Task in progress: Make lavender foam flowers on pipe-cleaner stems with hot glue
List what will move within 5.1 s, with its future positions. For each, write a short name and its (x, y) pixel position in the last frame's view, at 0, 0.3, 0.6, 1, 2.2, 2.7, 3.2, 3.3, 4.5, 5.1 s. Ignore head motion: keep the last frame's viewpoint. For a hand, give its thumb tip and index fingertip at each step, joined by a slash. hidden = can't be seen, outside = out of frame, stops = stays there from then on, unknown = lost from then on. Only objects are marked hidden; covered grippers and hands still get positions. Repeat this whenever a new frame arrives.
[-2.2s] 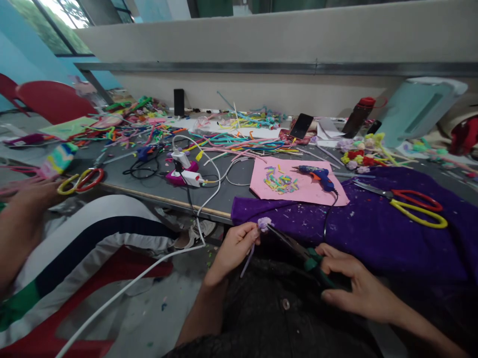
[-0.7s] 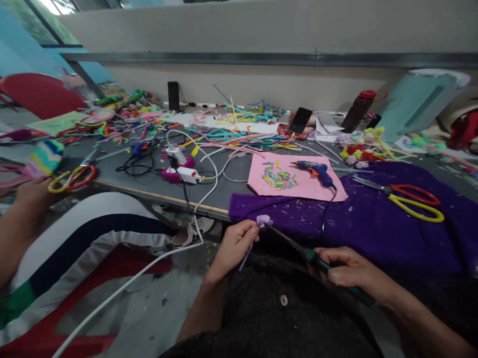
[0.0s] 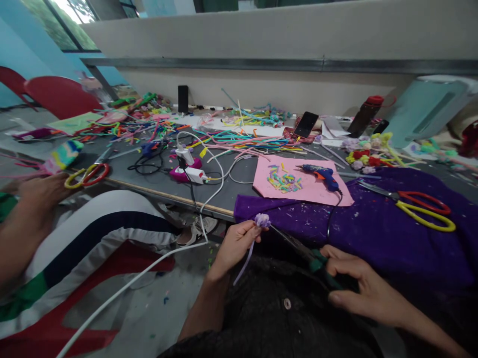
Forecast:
right hand: (331, 297)/(342, 294) (330, 296)/(341, 294) (330, 295)/(341, 294) (331, 292)/(341, 295) (337, 304)/(342, 293) (338, 306)/(347, 297) (338, 300)/(345, 298) (341, 300)/(345, 299) (329, 306)/(337, 293) (322, 300)/(330, 291)

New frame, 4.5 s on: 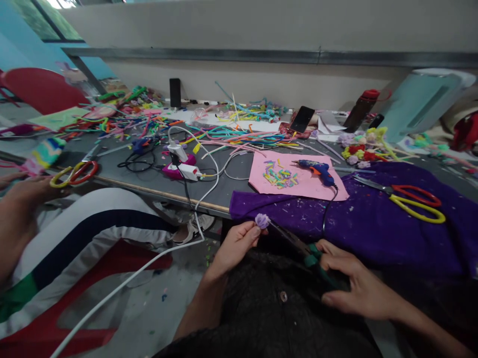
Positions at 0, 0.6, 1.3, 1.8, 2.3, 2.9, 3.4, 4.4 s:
left hand: (261, 228)/(266, 235) (258, 227)/(263, 236) (258, 227)/(253, 246) (260, 228)/(255, 247) (261, 230)/(255, 248) (260, 231)/(254, 249) (255, 225)/(263, 233) (260, 230)/(266, 239)
right hand: (324, 299)/(332, 286) (317, 294)/(325, 285) (318, 298)/(326, 291) (320, 295)/(326, 288) (320, 293)/(328, 290) (334, 281)/(318, 285) (332, 299)/(340, 293) (327, 297)/(338, 293)

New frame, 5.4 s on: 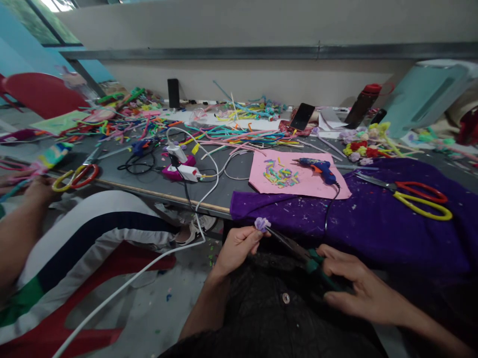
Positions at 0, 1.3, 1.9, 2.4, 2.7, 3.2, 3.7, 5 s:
green-handled long-nose pliers: (314, 262) (312, 262) (316, 263) (320, 262) (320, 262) (323, 260) (319, 264) (317, 264)
left hand: (261, 232)/(267, 242) (261, 232)/(264, 245) (260, 232)/(260, 247) (260, 232)/(258, 248) (260, 233)/(262, 245) (258, 230)/(266, 239) (263, 235)/(254, 251) (263, 234)/(255, 250)
right hand: (327, 297)/(337, 293) (326, 298)/(336, 295) (341, 285)/(324, 290) (345, 279)/(336, 289) (346, 280)/(334, 290) (345, 301)/(345, 297) (336, 304)/(346, 302) (335, 300)/(346, 300)

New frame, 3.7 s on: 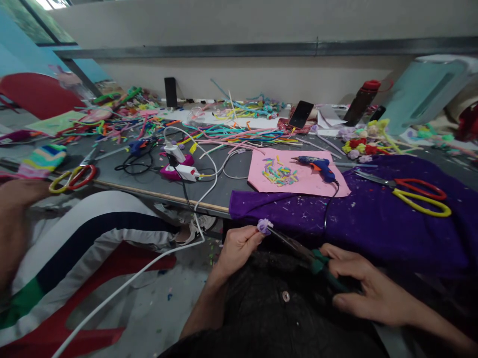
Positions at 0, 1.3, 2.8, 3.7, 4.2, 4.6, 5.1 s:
lavender flower on pipe-cleaner stem: (264, 227) (264, 227) (254, 213) (265, 186) (265, 186) (264, 181) (274, 181)
green-handled long-nose pliers: (318, 263) (317, 262) (337, 262) (296, 215) (310, 225) (315, 230) (334, 230)
left hand: (262, 234)/(253, 250) (262, 233)/(254, 249) (257, 223)/(264, 222) (266, 196)/(276, 193) (275, 197)/(284, 193) (274, 194)/(274, 196) (283, 195)/(288, 191)
right hand: (335, 302)/(345, 300) (334, 298)/(345, 298) (387, 296)/(365, 300) (295, 239)/(289, 229) (310, 248)/(304, 243) (314, 250)/(306, 245) (334, 257)/(325, 251)

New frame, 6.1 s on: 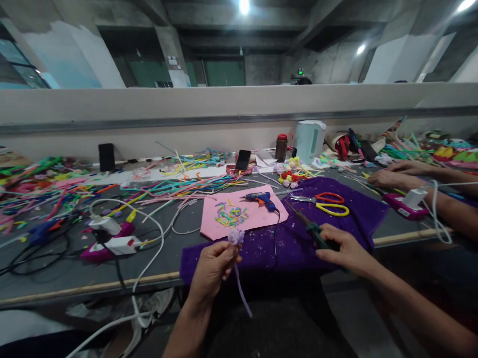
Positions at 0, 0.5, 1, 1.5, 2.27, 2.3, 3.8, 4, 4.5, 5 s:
lavender flower on pipe-cleaner stem: (235, 238) (239, 226) (247, 219) (268, 195) (264, 166) (264, 165) (257, 171) stops
green-handled long-nose pliers: (314, 231) (314, 220) stops
left hand: (237, 246)/(240, 253) (246, 239)/(251, 236) (256, 234)/(256, 236) (249, 236)/(255, 243) (242, 243)/(244, 243) (242, 244)/(243, 245) (238, 244)/(251, 250) (236, 231)/(257, 237) (242, 232)/(263, 239) (242, 250)/(247, 246)
right hand: (318, 252)/(322, 250) (318, 229)/(321, 225) (257, 258)/(257, 254) (286, 225)/(289, 231) (268, 174)/(271, 173) (268, 174)/(270, 172) (245, 258)/(236, 240) (251, 250)/(244, 236) (254, 240)/(247, 240) (264, 227)/(266, 229)

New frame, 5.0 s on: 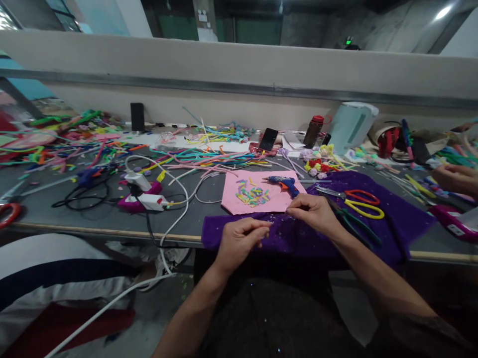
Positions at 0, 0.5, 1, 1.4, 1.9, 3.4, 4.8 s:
left hand: (266, 229)/(271, 226) (235, 208)/(239, 203) (242, 210)/(242, 193) (244, 212)/(247, 209) (215, 186)/(241, 180) (246, 186)/(239, 175) (263, 171)/(267, 178)
right hand: (289, 211)/(290, 214) (280, 195)/(275, 195) (282, 190)/(281, 192) (299, 178)/(297, 185) (247, 224)/(242, 200) (276, 164)/(277, 160) (275, 172)/(273, 178)

